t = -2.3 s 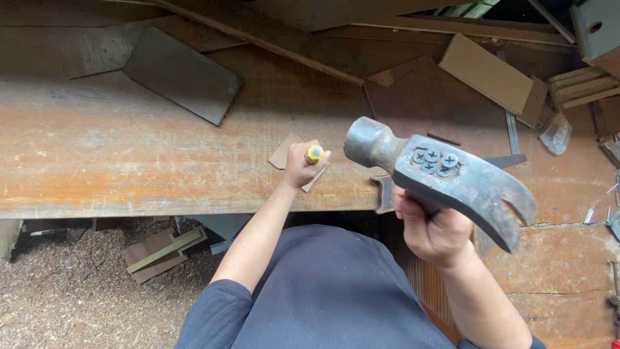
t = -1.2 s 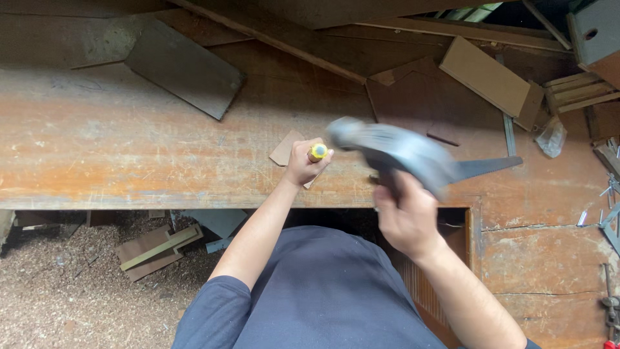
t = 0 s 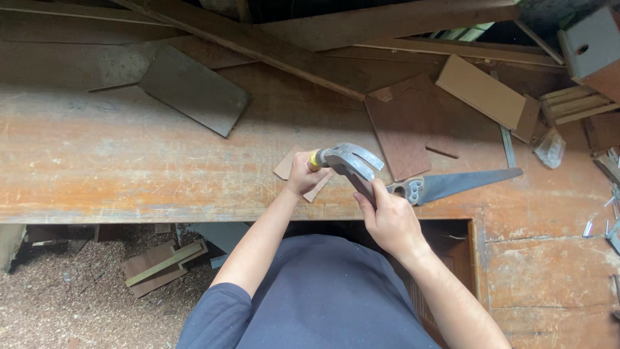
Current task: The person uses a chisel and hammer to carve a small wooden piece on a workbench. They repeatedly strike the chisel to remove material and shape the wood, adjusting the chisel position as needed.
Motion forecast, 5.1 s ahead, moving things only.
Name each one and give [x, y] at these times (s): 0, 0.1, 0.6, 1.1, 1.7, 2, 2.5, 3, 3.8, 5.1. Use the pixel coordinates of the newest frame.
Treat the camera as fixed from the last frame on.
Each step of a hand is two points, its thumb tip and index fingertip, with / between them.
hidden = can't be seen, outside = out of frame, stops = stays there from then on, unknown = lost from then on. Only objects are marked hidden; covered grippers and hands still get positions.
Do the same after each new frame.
claw hammer: [356, 174] [357, 176] [440, 172] [352, 172] [357, 166] [366, 161] [425, 182] [347, 175] [349, 177] [350, 167]
left hand: [330, 169]/[331, 160] [330, 167]/[331, 160] [332, 162]/[320, 169] [329, 164]/[327, 162] [332, 163]/[325, 166] [331, 162]/[327, 161] [331, 163]/[319, 168] [332, 168]/[328, 165] [333, 169]/[330, 167] [331, 164]/[330, 161]
right hand: [359, 196]/[369, 187] [357, 197]/[369, 191] [409, 188]/[414, 183] [354, 191]/[363, 178] [353, 185]/[364, 175] [366, 185]/[374, 174] [389, 202]/[397, 186] [349, 194]/[358, 185] [356, 197]/[368, 189] [359, 185]/[363, 170]

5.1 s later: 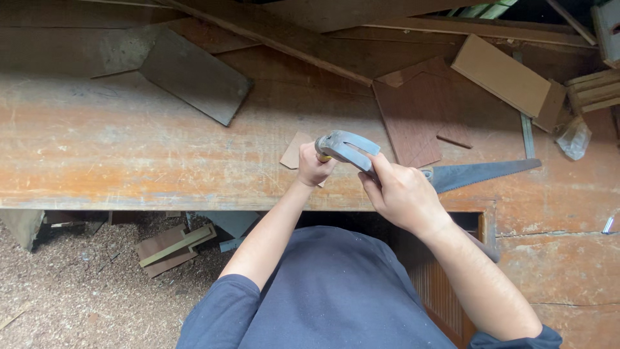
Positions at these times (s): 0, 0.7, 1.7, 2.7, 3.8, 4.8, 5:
claw hammer: [356, 158] [396, 163] [391, 163] [367, 166] [358, 173] stops
yellow-handled chisel: [321, 156] [332, 158] [331, 158] [327, 163] [263, 152] [306, 148] [303, 145]
left hand: [338, 153]/[336, 150] [347, 159]/[346, 151] [346, 157]/[346, 153] [343, 160]/[340, 158] [258, 134]/[257, 146] [324, 144]/[318, 152] [324, 138]/[319, 148]
right hand: [364, 178]/[369, 162] [386, 176]/[385, 166] [374, 177]/[377, 163] [368, 183]/[373, 166] [353, 177]/[357, 183] stops

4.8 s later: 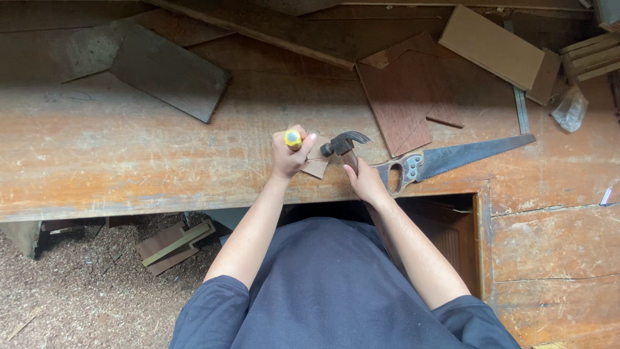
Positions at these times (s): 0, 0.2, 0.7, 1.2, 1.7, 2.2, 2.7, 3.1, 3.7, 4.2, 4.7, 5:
claw hammer: [352, 163] [351, 163] [350, 163] [350, 163] [351, 162] [397, 123] [357, 188] [395, 164] [362, 149] [419, 141] [387, 134] [360, 161]
yellow-handled chisel: [293, 142] [290, 138] [302, 136] [308, 130] [320, 134] [319, 137] [299, 124] [314, 137] [318, 142] [330, 152] stops
left hand: [312, 135]/[306, 144] [311, 130]/[306, 141] [320, 129]/[314, 140] [326, 131]/[318, 139] [337, 137]/[330, 144] [337, 138]/[328, 142] [319, 127]/[313, 135] [329, 136]/[321, 146] [331, 151]/[332, 144] [347, 148]/[340, 153] [347, 151]/[342, 153] [348, 150]/[338, 157]
right hand: [344, 166]/[352, 167] [344, 167]/[352, 168] [344, 168]/[352, 166] [345, 169]/[352, 167] [345, 167]/[352, 165] [392, 147]/[393, 134] [356, 202]/[362, 186] [386, 189]/[396, 168] [366, 172]/[373, 163] [407, 162]/[410, 147] [384, 153]/[389, 138] [359, 169]/[363, 166]

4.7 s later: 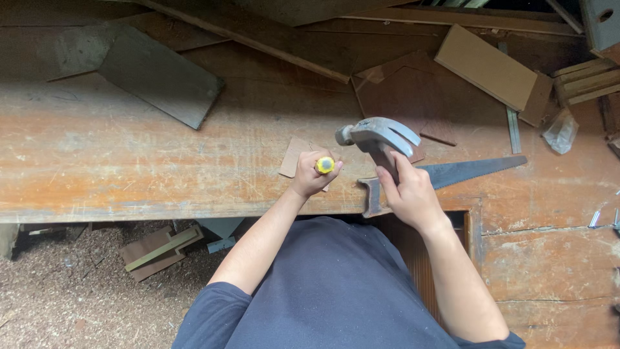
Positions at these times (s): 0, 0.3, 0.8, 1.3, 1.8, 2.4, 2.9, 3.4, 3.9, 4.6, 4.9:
claw hammer: [383, 150] [354, 172] [353, 177] [354, 176] [355, 176] [355, 175] [353, 178] [355, 178] [424, 163] [354, 190] [425, 198]
yellow-handled chisel: [325, 166] [323, 163] [258, 157] [309, 153] [315, 148] [310, 147] [309, 149] [321, 153] [329, 159] [326, 166] [329, 158]
left hand: [341, 164]/[336, 166] [342, 163]/[332, 170] [262, 143]/[255, 151] [322, 166]/[322, 152] [338, 154]/[327, 149] [334, 145]/[331, 152] [333, 146]/[329, 153] [344, 157]/[339, 162] [349, 163]/[343, 166] [343, 176]/[343, 168] [346, 165]/[333, 166]
right hand: [379, 170]/[384, 154] [353, 181]/[358, 177] [352, 183]/[360, 183] [351, 183]/[360, 182] [351, 183]/[359, 183] [352, 182]/[359, 181] [351, 183]/[359, 181] [353, 187]/[357, 183] [411, 188]/[410, 173] [347, 211]/[356, 195] [401, 219]/[408, 202]

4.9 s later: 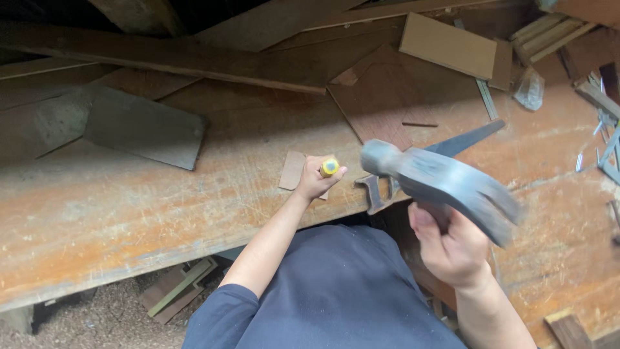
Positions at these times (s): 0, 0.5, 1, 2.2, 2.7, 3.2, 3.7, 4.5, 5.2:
claw hammer: [434, 189] [378, 173] [525, 191] [385, 180] [401, 171] [378, 180] [454, 176] [402, 180] [391, 172]
yellow-handled chisel: [328, 169] [328, 172] [335, 172] [336, 175] [336, 175] [335, 177] [345, 177] stops
left hand: [346, 171]/[334, 175] [345, 177]/[346, 167] [353, 172]/[343, 176] [354, 176]/[345, 176] stops
right hand: [417, 214]/[420, 196] [387, 193]/[387, 177] [470, 204]/[465, 183] [398, 204]/[398, 189] [411, 194]/[410, 177] [389, 202]/[393, 186] [436, 198]/[433, 183] [405, 198]/[408, 182] [400, 190]/[400, 174]

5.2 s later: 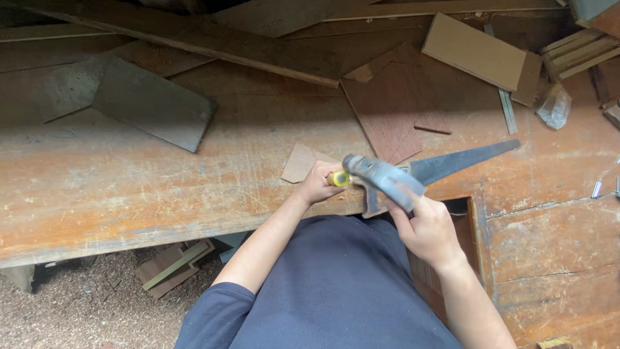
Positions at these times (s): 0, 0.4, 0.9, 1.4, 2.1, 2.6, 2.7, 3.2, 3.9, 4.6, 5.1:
claw hammer: [386, 184] [354, 179] [355, 180] [354, 179] [349, 170] [364, 144] [401, 139] [363, 182] [530, 251] [365, 188] [359, 190]
yellow-handled chisel: [337, 179] [325, 165] [258, 166] [306, 163] [314, 175] [308, 169] [311, 168] [317, 174] [327, 172] stops
left hand: [349, 185]/[344, 179] [342, 170]/[336, 174] [248, 148]/[248, 156] [331, 169]/[326, 170] [339, 176]/[331, 181] [331, 166]/[324, 172] [333, 164]/[325, 170] [336, 177]/[333, 169] [345, 169]/[333, 174] [341, 175]/[336, 171] [343, 170]/[334, 172]
right hand: [391, 204]/[394, 188] [355, 188]/[360, 181] [356, 189]/[362, 184] [356, 189]/[362, 186] [350, 180]/[356, 176] [367, 168]/[371, 153] [398, 171]/[401, 150] [365, 207]/[368, 190] [502, 261]/[465, 241] [372, 215]/[375, 197] [373, 216]/[374, 202]

